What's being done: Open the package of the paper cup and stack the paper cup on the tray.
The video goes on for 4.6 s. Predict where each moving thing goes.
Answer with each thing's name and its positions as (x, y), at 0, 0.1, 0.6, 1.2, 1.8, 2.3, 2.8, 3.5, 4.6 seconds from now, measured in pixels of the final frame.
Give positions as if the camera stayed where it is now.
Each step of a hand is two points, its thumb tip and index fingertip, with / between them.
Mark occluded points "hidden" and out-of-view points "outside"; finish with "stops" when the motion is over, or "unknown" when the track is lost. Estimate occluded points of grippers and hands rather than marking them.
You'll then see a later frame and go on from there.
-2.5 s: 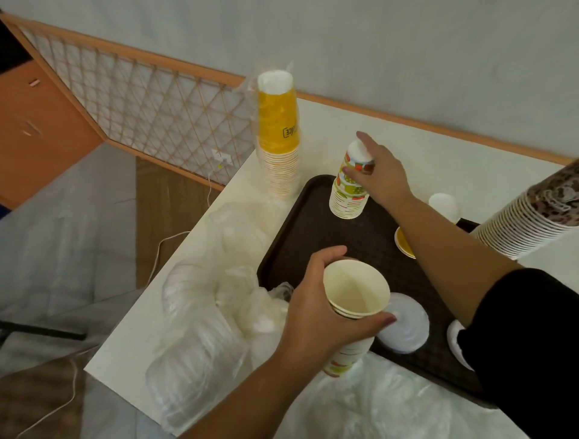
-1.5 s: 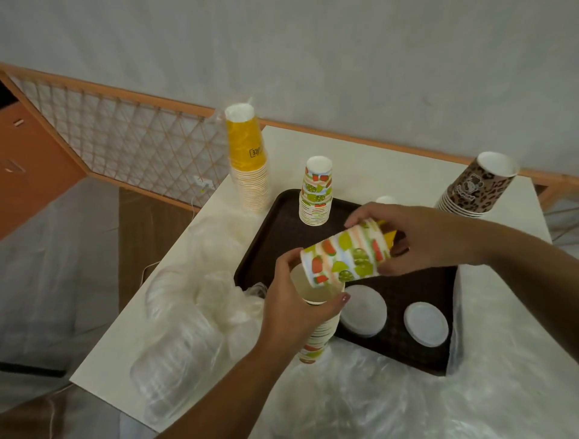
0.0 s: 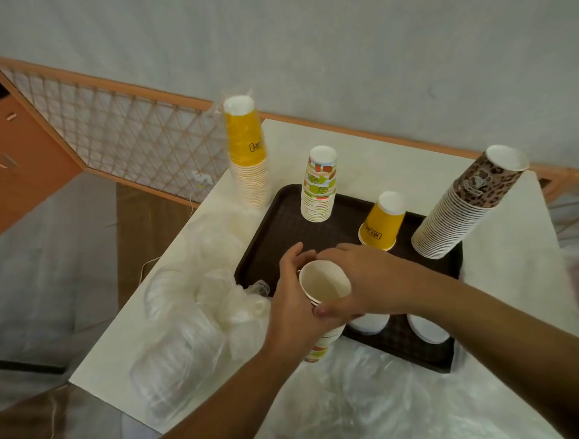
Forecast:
stack of fruit-print paper cups: (321, 317) (323, 319) (322, 317) (317, 305) (322, 306) (322, 308) (326, 319) (320, 308) (324, 319)
fruit-print paper cup: (324, 285) (326, 286) (351, 261) (309, 142) (317, 165) (322, 166) (322, 166) hidden hidden
fruit-print paper cup: hidden hidden hidden hidden hidden hidden (342, 267) (323, 120) (324, 162)
left hand: (362, 317)/(307, 242) (359, 315)/(315, 246) (355, 301)/(317, 258) (356, 306)/(316, 252) (360, 314)/(322, 256) (357, 307)/(314, 252) (354, 306)/(320, 260) (352, 305)/(315, 254) (361, 318)/(322, 257)
right hand: (308, 312)/(302, 264) (310, 312)/(307, 265) (363, 293)/(339, 245) (300, 148)/(323, 122) (306, 147)/(312, 120) (305, 278)/(301, 241) (349, 281)/(325, 228) (302, 147)/(326, 122) (312, 312)/(306, 270)

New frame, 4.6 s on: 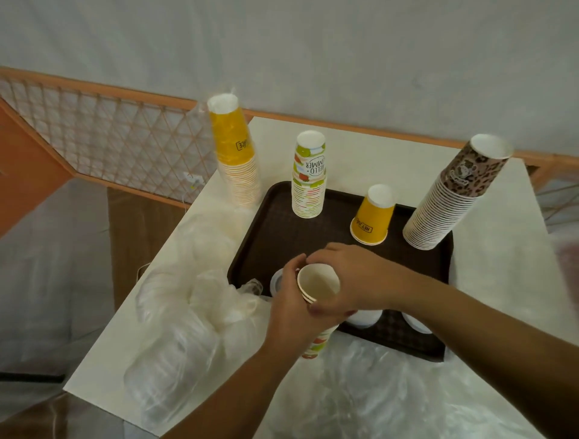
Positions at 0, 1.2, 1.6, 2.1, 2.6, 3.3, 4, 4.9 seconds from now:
fruit-print paper cup: (318, 285) (310, 153) (309, 152) (309, 152) (309, 152) hidden hidden hidden
fruit-print paper cup: hidden hidden hidden (316, 279) (321, 260) (310, 107) (311, 145) (311, 145)
left hand: (353, 312)/(313, 253) (339, 310)/(304, 259) (342, 309)/(302, 260) (343, 303)/(304, 262) (339, 297)/(307, 263) (341, 316)/(313, 271) (351, 320)/(312, 267) (341, 314)/(307, 271)
right hand: (304, 309)/(297, 267) (298, 131)/(304, 108) (289, 203)/(290, 177) (304, 295)/(295, 253) (320, 265)/(302, 223) (292, 143)/(317, 115) (296, 268)/(299, 221) (323, 216)/(314, 167)

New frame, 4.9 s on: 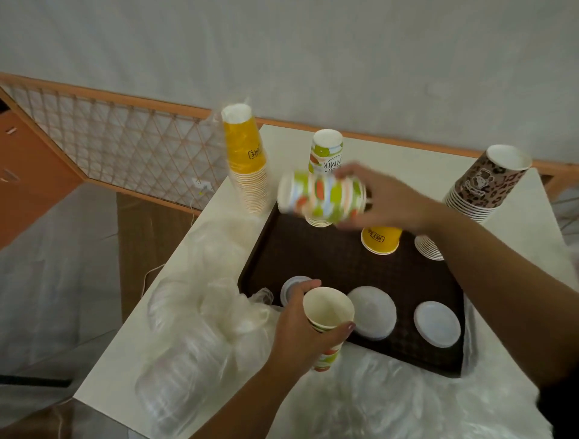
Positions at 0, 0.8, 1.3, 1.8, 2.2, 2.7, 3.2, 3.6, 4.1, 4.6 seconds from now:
stack of fruit-print paper cups: (327, 326) (323, 323) (329, 326) (330, 343) (329, 330) (329, 327) (332, 329) (338, 343) (323, 312) (301, 276)
fruit-print paper cup: (322, 197) (328, 154) (327, 153) (327, 153) (327, 153) hidden hidden hidden hidden hidden
fruit-print paper cup: hidden hidden hidden (347, 302) (326, 210) (329, 131) (327, 149) stops
fruit-print paper cup: hidden hidden hidden hidden hidden hidden hidden (344, 316) (351, 265) (325, 79)
left hand: (355, 326)/(320, 282) (353, 333)/(320, 281) (355, 337)/(324, 284) (357, 331)/(326, 284) (354, 334)/(324, 284) (356, 337)/(322, 281) (357, 335)/(320, 281) (366, 336)/(331, 284) (347, 308)/(315, 268) (325, 277)/(297, 238)
right hand: (337, 226)/(329, 177) (310, 181)/(334, 160) (312, 279)/(308, 247) (348, 308)/(325, 261) (339, 242)/(327, 194) (313, 153)/(334, 125) (316, 221)/(327, 182) (326, 332)/(313, 286) (371, 277)/(335, 234) (311, 127)/(337, 100)

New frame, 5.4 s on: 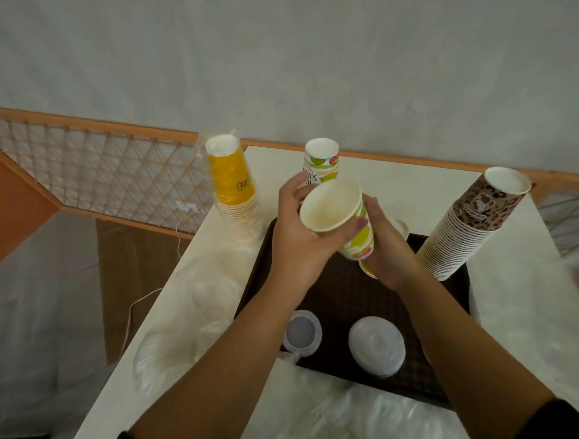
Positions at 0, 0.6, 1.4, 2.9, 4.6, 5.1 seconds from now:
stack of fruit-print paper cups: (338, 219) (332, 141) (322, 168) stops
stack of yellow paper cups: (233, 189) (233, 189) (233, 189) (223, 238) (450, 434) outside
clear plastic cup sleeve: (232, 186) (232, 186) (232, 186) (211, 230) (443, 415) (449, 422)
left hand: (361, 224)/(311, 174) (288, 162)/(289, 173) (282, 162)/(269, 156) (198, 221)/(193, 208) unknown
right hand: (362, 199)/(343, 195) (321, 139)/(337, 89) (295, 154)/(331, 99) (297, 268)/(319, 218) outside outside/(419, 438)

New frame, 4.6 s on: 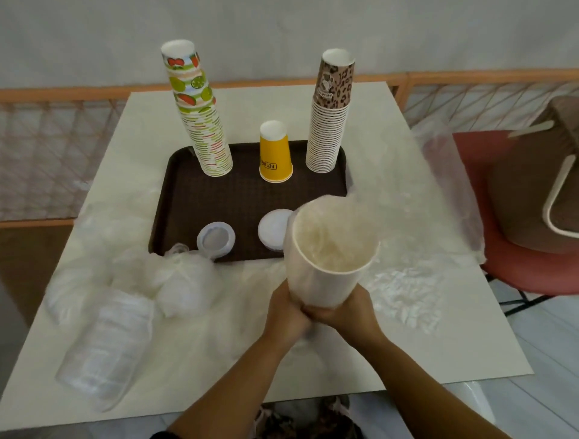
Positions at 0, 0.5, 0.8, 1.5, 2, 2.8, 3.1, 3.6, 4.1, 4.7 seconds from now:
stack of yellow paper cups: (327, 258) (327, 255) (328, 255) (328, 256) (329, 257) (249, 229) (245, 235) (240, 233) stops
clear plastic cup sleeve: (327, 253) (328, 252) (326, 264) (321, 293) (315, 325) (319, 286) (318, 283) (424, 228) (458, 223) (516, 224)

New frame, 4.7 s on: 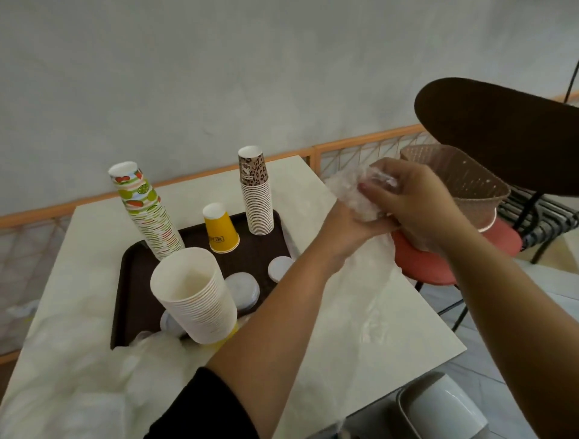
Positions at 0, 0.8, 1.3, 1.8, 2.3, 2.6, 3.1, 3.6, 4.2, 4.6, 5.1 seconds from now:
stack of yellow paper cups: (197, 297) (197, 297) (197, 297) (197, 297) (197, 297) (202, 301) (204, 301) (209, 293) (205, 286) (208, 287) (210, 293)
clear plastic cup sleeve: (362, 235) (343, 182) (322, 232) stops
yellow paper cup: hidden hidden hidden hidden hidden (183, 279) (177, 263) (211, 224) (214, 215) (208, 220) (186, 202)
left hand: (402, 221)/(395, 189) (384, 270)/(341, 225) (366, 261)/(338, 235) (335, 221)/(318, 207) (243, 219)/(191, 184) (224, 299)/(162, 249) (218, 272)/(171, 244) (218, 259)/(173, 236) (209, 254)/(167, 230) (217, 259)/(168, 230) (224, 255)/(170, 229)
right hand: (360, 181)/(358, 183) (330, 117)/(327, 121) (309, 172)/(312, 162) (305, 164)/(302, 155) (225, 224)/(214, 207) (168, 296)/(156, 247) (161, 283)/(155, 240) (243, 238)/(203, 217) (200, 206)/(215, 182) (188, 199)/(194, 177) (172, 269)/(151, 235)

